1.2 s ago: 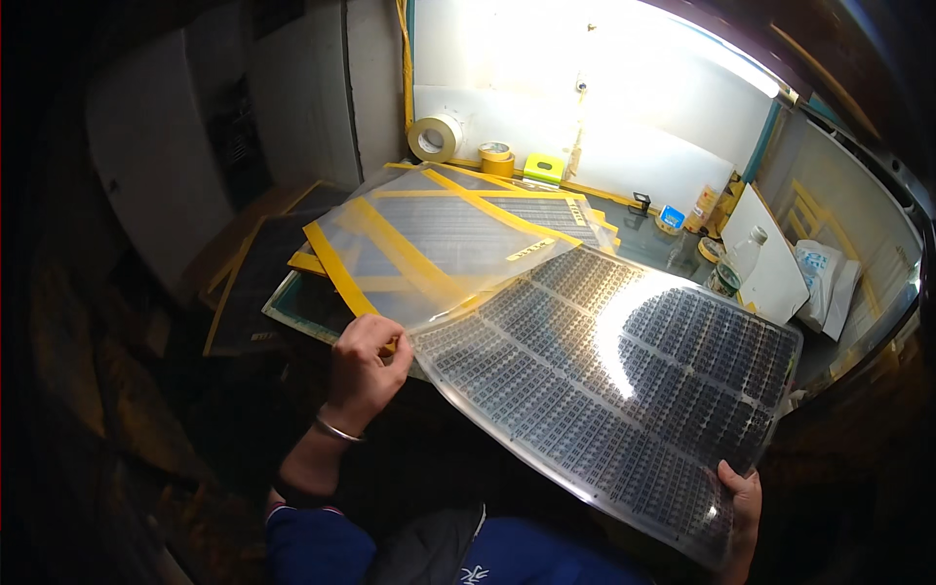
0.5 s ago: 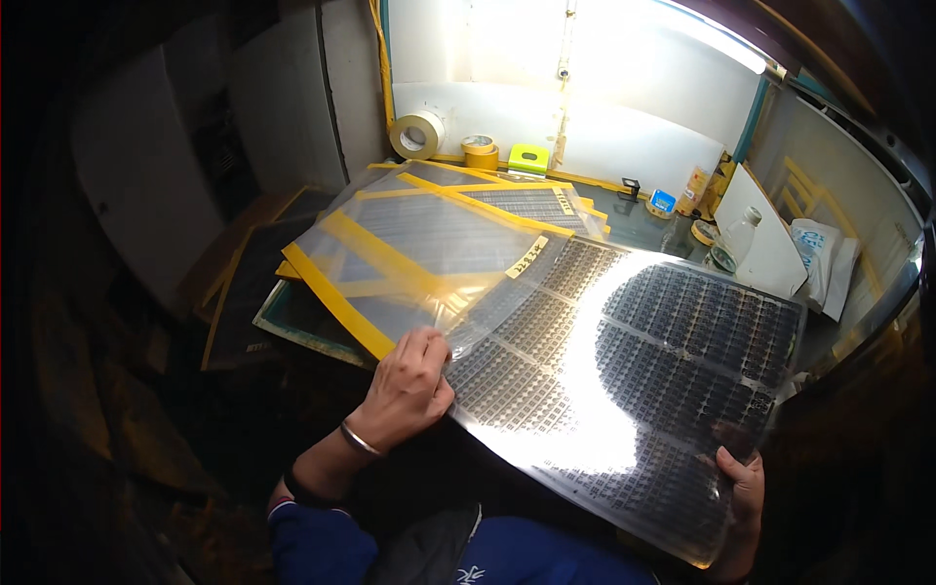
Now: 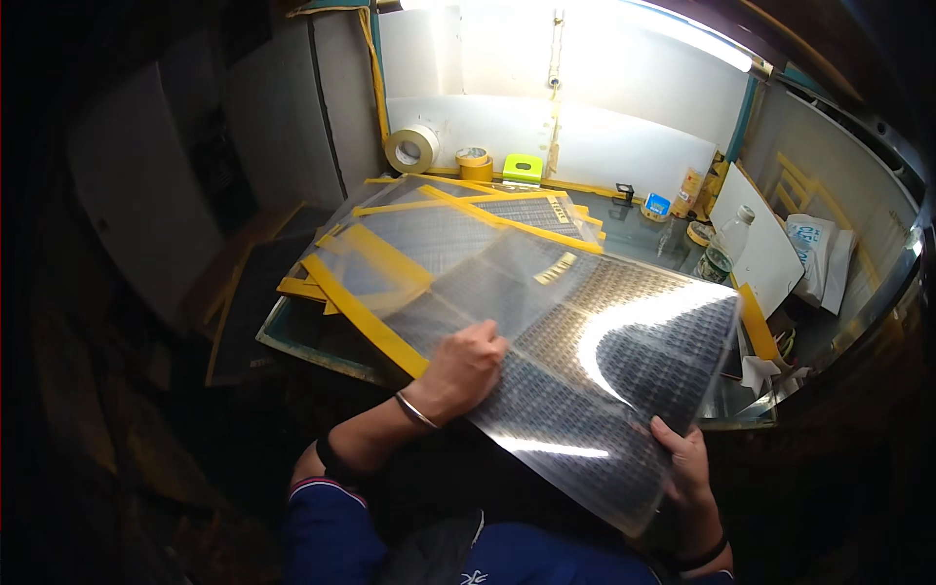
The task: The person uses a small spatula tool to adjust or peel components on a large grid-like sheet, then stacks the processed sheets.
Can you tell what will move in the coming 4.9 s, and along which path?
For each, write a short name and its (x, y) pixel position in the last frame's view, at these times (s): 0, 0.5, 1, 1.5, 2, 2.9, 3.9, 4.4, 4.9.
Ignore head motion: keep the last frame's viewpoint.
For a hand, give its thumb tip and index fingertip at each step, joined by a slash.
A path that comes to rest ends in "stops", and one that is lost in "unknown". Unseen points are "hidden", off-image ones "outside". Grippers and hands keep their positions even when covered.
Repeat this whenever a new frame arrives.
dark grid-patterned sheet: (578, 358) (492, 302) (483, 321) (485, 279) (447, 286) (284, 293) (254, 312) (280, 289) (280, 289)
clear yellow-edged sleeve labeled 22834: (446, 290) (489, 295) (486, 319) (488, 277) (451, 284) (282, 291) (253, 310) (279, 287) (279, 287)
yellow-edged sleeve with striped sheet labeled 22833: (490, 215) (490, 215) (490, 215) (490, 215) (490, 215) (490, 215) (490, 215) (490, 215) (503, 248)
left hand: (491, 355)/(492, 357) (537, 420)/(544, 407) (504, 444)/(497, 426) (401, 405)/(395, 401) (390, 375)/(418, 431) (262, 377)/(263, 367) (299, 371)/(297, 372) (228, 331)/(224, 329) (564, 296)/(553, 270)
right hand: (656, 419)/(651, 401) (554, 367)/(534, 381) (531, 409)/(518, 420) (573, 392)/(568, 399) (617, 375)/(613, 376) (636, 366)/(636, 370) (658, 369)/(658, 374) (626, 371)/(626, 371) (621, 368)/(614, 369)

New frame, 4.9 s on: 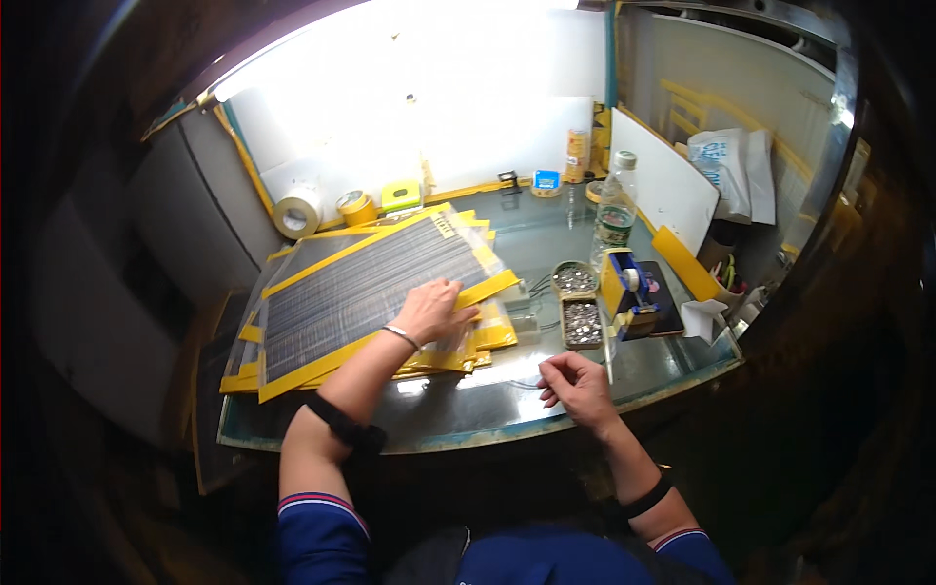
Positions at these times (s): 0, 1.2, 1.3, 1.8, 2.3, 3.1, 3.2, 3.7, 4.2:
yellow-edged sleeve with striped sheet labeled 22833: (369, 297) (371, 352) (376, 348) (376, 357) (377, 364) (382, 359) (382, 359) (383, 355) (404, 353)
left hand: (470, 312)/(453, 289) (467, 447)/(461, 415) (455, 447)/(447, 431) (422, 454)/(413, 460) (420, 447)/(413, 450) (432, 451)/(429, 455) (433, 452)/(429, 456) (445, 443)/(440, 447) (333, 421)/(341, 433)
right hand: (544, 367)/(540, 370) (550, 361)/(546, 364) (550, 360)/(547, 364) (531, 336)/(517, 329) (489, 367)/(474, 362) (489, 364)/(476, 355) (492, 363)/(480, 354) (456, 404)/(439, 405) (479, 411)/(478, 385)

